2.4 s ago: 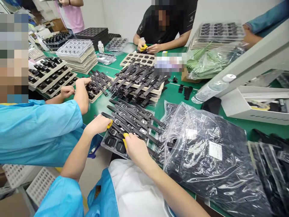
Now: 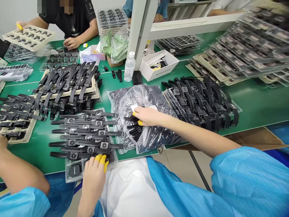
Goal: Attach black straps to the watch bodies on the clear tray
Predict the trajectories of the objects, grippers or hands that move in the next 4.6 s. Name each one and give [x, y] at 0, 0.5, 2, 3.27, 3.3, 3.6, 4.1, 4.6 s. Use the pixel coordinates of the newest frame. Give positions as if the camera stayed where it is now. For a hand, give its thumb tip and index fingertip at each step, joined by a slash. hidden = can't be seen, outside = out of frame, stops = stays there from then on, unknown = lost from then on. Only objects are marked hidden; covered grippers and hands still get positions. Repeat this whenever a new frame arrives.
black watch body: [103, 164] [104, 163] [112, 161] [104, 167] [104, 166] [68, 166] [111, 163] [111, 163]
pair of black watch straps: [135, 119] [128, 110] [118, 165] [113, 163] [113, 163] [95, 168] [114, 171] [115, 166]
left hand: [101, 163]/[105, 158] [100, 166]/[105, 158] [110, 164]/[115, 151] [111, 167]/[109, 160] [111, 167]/[108, 162] [74, 162]/[74, 159] [108, 167]/[114, 152] [112, 170]/[115, 153]
right hand: [140, 120]/[137, 118] [133, 110]/[123, 108] [113, 165]/[114, 169] [113, 163]/[115, 167] [112, 164]/[115, 168] [113, 172]/[120, 170] [112, 164]/[117, 168] [112, 164]/[116, 166]

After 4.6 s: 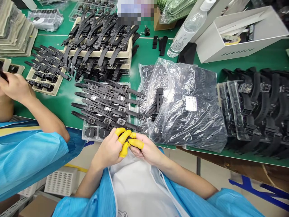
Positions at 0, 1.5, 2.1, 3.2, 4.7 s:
black watch body: [126, 139] [120, 133] stops
black watch body: [103, 133] [102, 133] [101, 131] [125, 137] [124, 138]
pair of black watch straps: hidden [156, 96] [160, 98] [133, 144] [127, 148]
left hand: [126, 144]/[133, 130] [98, 139]/[100, 137] [97, 136]/[101, 133] [122, 140]/[130, 130] [119, 141]/[129, 130]
right hand: [128, 139]/[130, 143] [155, 96]/[160, 91] [171, 85]/[164, 88] [132, 141]/[130, 146] [125, 144]/[128, 147]

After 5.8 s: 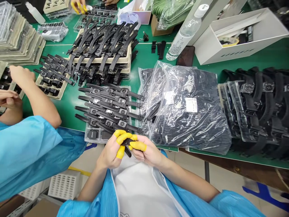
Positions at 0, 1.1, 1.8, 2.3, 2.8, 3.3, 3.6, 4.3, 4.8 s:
black watch body: [126, 142] [125, 144] [107, 139] [105, 137] stops
black watch body: [93, 134] [93, 134] hidden hidden [90, 134] [86, 136] [114, 133] [129, 141] [129, 140]
pair of black watch straps: [128, 151] [126, 148] [117, 142] [115, 143] [92, 130] stops
pair of black watch straps: hidden hidden hidden hidden [161, 108] [162, 104] [156, 128] [140, 154] [141, 152]
left hand: [123, 147]/[131, 135] [128, 149]/[130, 138] [91, 138]/[99, 135] [92, 131]/[97, 132] [90, 140]/[91, 138] [87, 139]/[90, 132] [114, 136]/[116, 129] [122, 144]/[135, 135] [126, 146]/[134, 134]
right hand: [129, 142]/[131, 147] [127, 143]/[129, 150] [126, 141]/[128, 141] [121, 138]/[124, 138] [159, 104]/[165, 99] [172, 96]/[179, 98] [159, 116]/[152, 116] [129, 144]/[130, 148] [131, 139]/[130, 144]

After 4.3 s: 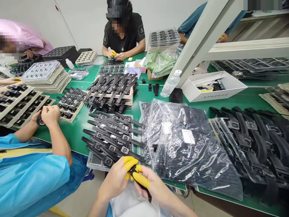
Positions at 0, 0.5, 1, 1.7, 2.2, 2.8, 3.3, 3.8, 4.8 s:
clear plastic watch tray: [111, 142] [111, 142] [111, 142] [111, 142] [111, 142] [111, 142] [111, 142] [111, 142] [108, 148]
black watch body: [132, 169] [132, 167] [131, 168] [96, 153] [129, 167] [128, 170] [106, 163] [92, 160] [89, 161]
pair of black watch straps: [97, 154] [97, 154] [97, 154] [97, 154] [97, 154] [97, 154] hidden hidden [116, 174]
pair of black watch straps: [143, 185] [144, 183] [143, 185] [114, 168] [132, 176] [131, 177] [118, 168] [101, 159] [81, 155]
left hand: [124, 172]/[138, 162] [129, 175]/[137, 161] [127, 175]/[135, 162] [100, 152]/[98, 148] [123, 172]/[133, 161] [126, 177]/[134, 164] [94, 161]/[102, 156] [83, 155]/[86, 157] [105, 177]/[105, 174]
right hand: [132, 171]/[133, 178] [134, 166]/[133, 173] [132, 168]/[132, 175] [131, 178]/[135, 174] [129, 172]/[131, 176] [128, 172]/[129, 176] [123, 166]/[125, 170] [108, 169]/[106, 169] [120, 116]/[125, 117]

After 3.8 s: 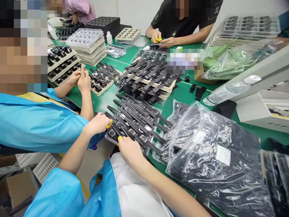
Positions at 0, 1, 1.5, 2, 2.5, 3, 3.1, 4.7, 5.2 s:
clear plastic watch tray: [134, 125] [132, 128] [140, 133] outside outside outside stops
black watch body: hidden [138, 150] [142, 171] outside hidden hidden hidden hidden hidden
black watch body: hidden [123, 140] [162, 152] [238, 174] hidden hidden hidden hidden hidden
black watch body: [114, 131] [111, 132] [149, 133] [217, 134] hidden hidden hidden hidden hidden
pair of black watch straps: hidden [148, 163] [159, 192] outside hidden hidden hidden hidden hidden
pair of black watch straps: [119, 135] [104, 124] [144, 120] [215, 113] hidden hidden hidden hidden hidden
clear bag of black straps: [219, 158] [219, 158] [219, 158] [219, 158] [219, 158] [219, 158] [219, 158] [276, 170] [268, 162]
bundle of black straps: hidden hidden hidden hidden hidden hidden hidden [247, 142] [232, 138]
left hand: [104, 125]/[106, 127] [123, 149]/[120, 147] unknown
right hand: [123, 145]/[121, 144] [149, 104]/[153, 107] [158, 101]/[164, 105] outside unknown

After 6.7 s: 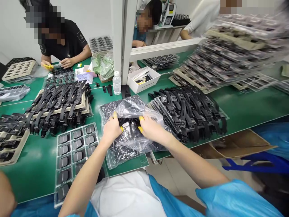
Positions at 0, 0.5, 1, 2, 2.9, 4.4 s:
clear bag of black straps: [139, 125] [141, 124] [140, 126] [138, 131] [139, 134] [138, 128]
bundle of black straps: [129, 125] [129, 121] [125, 119] [124, 122] [128, 129] [123, 125]
left hand: [120, 127]/[115, 113] [120, 128]/[118, 113] [120, 124]/[117, 111] [120, 124]/[116, 111] [122, 133]/[115, 122] [91, 131]/[90, 129]
right hand: [139, 128]/[137, 122] [137, 127]/[130, 112] unknown

